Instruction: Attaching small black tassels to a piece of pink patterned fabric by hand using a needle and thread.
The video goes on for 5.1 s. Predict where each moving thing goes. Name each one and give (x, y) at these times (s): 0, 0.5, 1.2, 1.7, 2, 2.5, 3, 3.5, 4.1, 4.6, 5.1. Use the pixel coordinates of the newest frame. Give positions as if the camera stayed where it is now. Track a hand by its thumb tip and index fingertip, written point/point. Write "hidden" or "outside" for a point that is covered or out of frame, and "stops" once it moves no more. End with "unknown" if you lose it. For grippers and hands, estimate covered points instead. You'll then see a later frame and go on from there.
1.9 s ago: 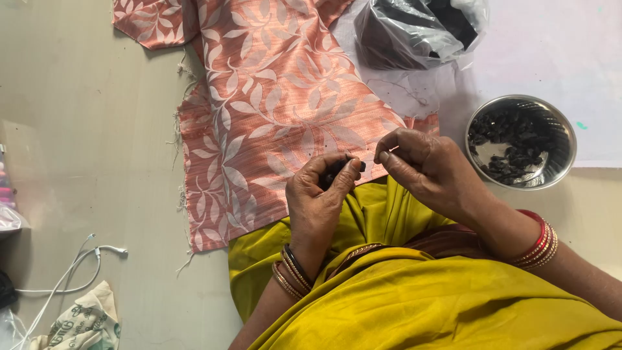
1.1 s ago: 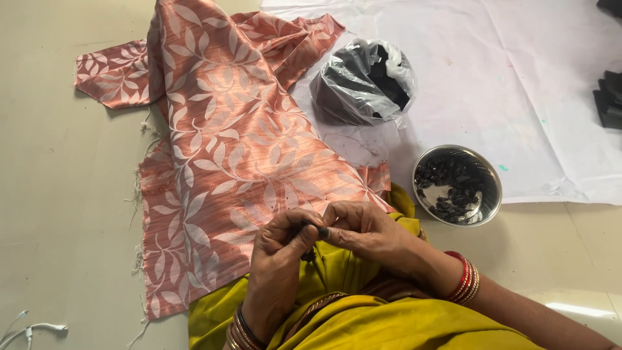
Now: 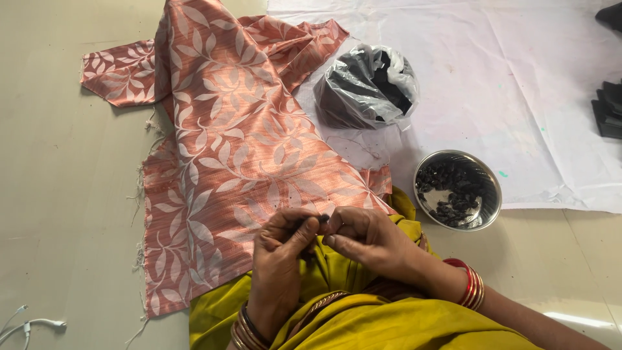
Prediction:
bunch of small black tassels: (305, 227) (292, 229) (311, 243) (316, 250) (316, 239) (310, 231) (301, 230) (309, 233) (301, 232) (307, 238) (321, 248)
sewing needle with thread: (326, 231) (332, 228) (336, 229) (341, 221) (348, 207) (347, 217) hidden hidden hidden hidden hidden
left hand: (311, 221)/(312, 216) (315, 218)/(309, 216) (334, 246)/(331, 240) (332, 250)/(341, 245) (337, 243)/(342, 228) (324, 229)/(322, 221) (316, 226)/(312, 218) (325, 233)/(323, 223) (304, 221)/(310, 207) (330, 238)/(331, 230) (342, 255)/(347, 248)
right hand: (331, 242)/(328, 241) (337, 237)/(342, 234) (342, 230)/(342, 234) (346, 224)/(344, 225) (353, 211)/(358, 211) (355, 223)/(356, 220) (367, 230)/(363, 244) (352, 227)/(322, 199) (338, 255)/(314, 217) (373, 182)/(356, 201) (449, 152)/(443, 166)

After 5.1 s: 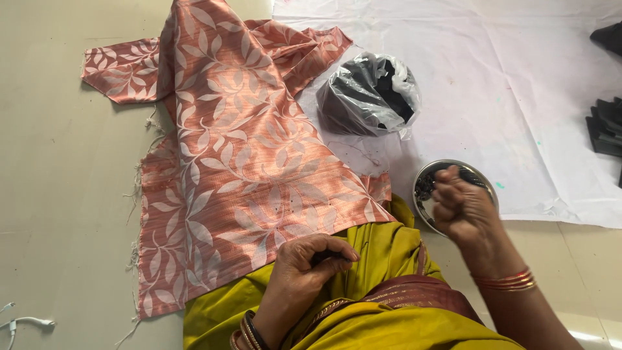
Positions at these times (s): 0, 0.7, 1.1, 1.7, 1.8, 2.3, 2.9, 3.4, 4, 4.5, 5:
bunch of small black tassels: (326, 257) (328, 257) (324, 254) (317, 245) (319, 246) (317, 244) (308, 248) (306, 245) (317, 246) stops
left hand: (346, 264)/(352, 257) (351, 265)/(354, 258) (349, 258)/(352, 251) (337, 245)/(334, 239) (337, 247)/(335, 239) (337, 244)/(337, 236) (320, 237)/(328, 221) (326, 239)/(330, 231) (341, 248)/(345, 243) (340, 254)/(342, 246) (343, 255)/(345, 247)
right hand: (452, 165)/(446, 178) (368, 232)/(345, 218) (362, 241)/(362, 244) (404, 218)/(369, 212) (367, 239)/(344, 224) (372, 276)/(325, 212) (351, 272)/(325, 233) (366, 220)/(337, 233) (372, 204)/(346, 225) (384, 192)/(387, 215) (411, 185)/(421, 194)

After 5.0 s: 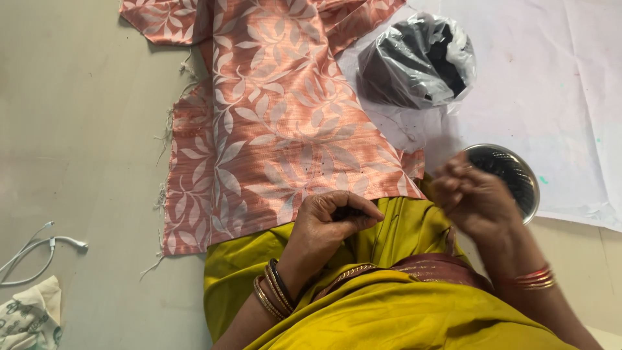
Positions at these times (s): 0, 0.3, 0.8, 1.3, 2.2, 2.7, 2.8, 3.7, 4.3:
bunch of small black tassels: (348, 213) (349, 212) (345, 208) (340, 204) (342, 203) (343, 207) (342, 205) (357, 216) (361, 216)
left hand: (373, 224)/(376, 216) (373, 222)/(379, 215) (370, 214)/(363, 201) (363, 205)/(354, 195) (363, 203)/(359, 191) (356, 200)/(363, 185) (360, 201)/(364, 189) (380, 221)/(386, 216) (383, 225)/(391, 218)
right hand: (453, 164)/(462, 175) (453, 160)/(453, 173) (507, 172)/(498, 178) (452, 185)/(425, 213) (424, 233)/(354, 185) (392, 224)/(369, 199) (401, 201)/(372, 200) (461, 153)/(469, 160) (458, 152)/(460, 161)

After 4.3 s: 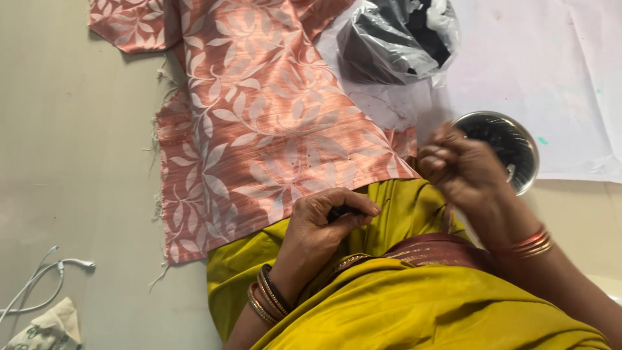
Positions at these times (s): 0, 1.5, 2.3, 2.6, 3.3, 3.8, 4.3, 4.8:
bunch of small black tassels: (342, 211) (332, 201) (325, 198) (331, 202) (337, 204) (330, 202) (328, 210) (345, 218)
left hand: (366, 217)/(372, 209) (349, 205)/(353, 198) (348, 198)/(350, 193) (361, 207)/(360, 199) (365, 213)/(360, 207) (357, 207)/(354, 204) (355, 219)/(355, 216) (359, 226)/(355, 215)
right hand: (440, 129)/(443, 139) (473, 163)/(471, 161) (366, 200)/(358, 192) (372, 202)/(369, 190) (367, 193)/(372, 189) (374, 188)/(372, 188) (381, 227)/(367, 198) (372, 221)/(380, 215)

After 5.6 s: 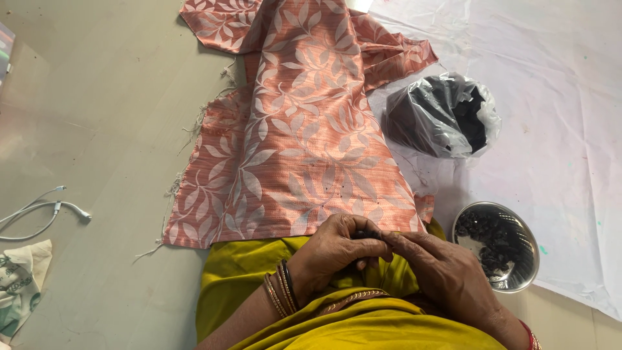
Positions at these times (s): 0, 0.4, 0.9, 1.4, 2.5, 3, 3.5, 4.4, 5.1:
bunch of small black tassels: (365, 234) (368, 239) (371, 248) (365, 231) (366, 217) (354, 215) (359, 218) (354, 217) (354, 221)
left hand: (385, 249)/(389, 249) (389, 256)/(387, 253) (394, 271)/(388, 264) (389, 245)/(389, 243) (383, 223)/(389, 218) (368, 205)/(374, 201) (375, 212)/(381, 211) (370, 208)/(374, 207) (372, 209)/(375, 207)
right hand: (402, 277)/(391, 231) (405, 282)/(398, 246) (412, 287)/(395, 254) (409, 234)/(393, 222) (423, 244)/(415, 240) (435, 215)/(418, 219) (425, 222)/(430, 196) (434, 198)/(432, 189) (519, 248)/(529, 219)

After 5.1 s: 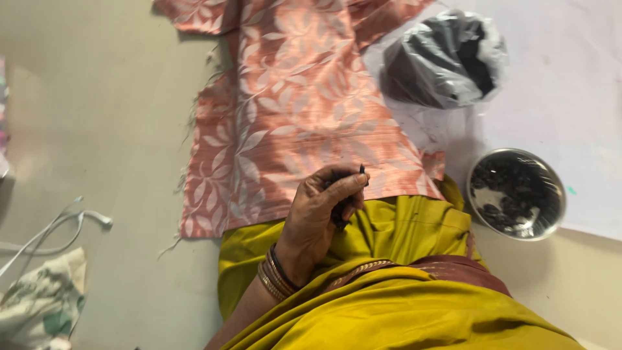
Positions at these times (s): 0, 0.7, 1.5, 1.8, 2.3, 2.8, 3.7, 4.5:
bunch of small black tassels: (342, 192) (349, 197) (353, 188) (357, 200) (356, 190) (351, 197) (354, 193) (353, 202)
sewing needle with thread: hidden (391, 193) (381, 194) (391, 192) (391, 183) (380, 199) (393, 188) (388, 192)
left hand: (359, 178)/(362, 174) (367, 188)/(372, 184) (365, 181)/(364, 175) (375, 191)/(375, 182) (376, 190)/(379, 185) (366, 187)/(369, 184) (376, 194)/(377, 185) (370, 196)/(374, 192)
right hand: (540, 186)/(550, 152) (411, 187)/(402, 193) (388, 207)/(391, 204) (396, 197)/(393, 205) (400, 188)/(406, 183) (387, 206)/(386, 209) (400, 192)/(411, 193) (393, 195)/(393, 194)

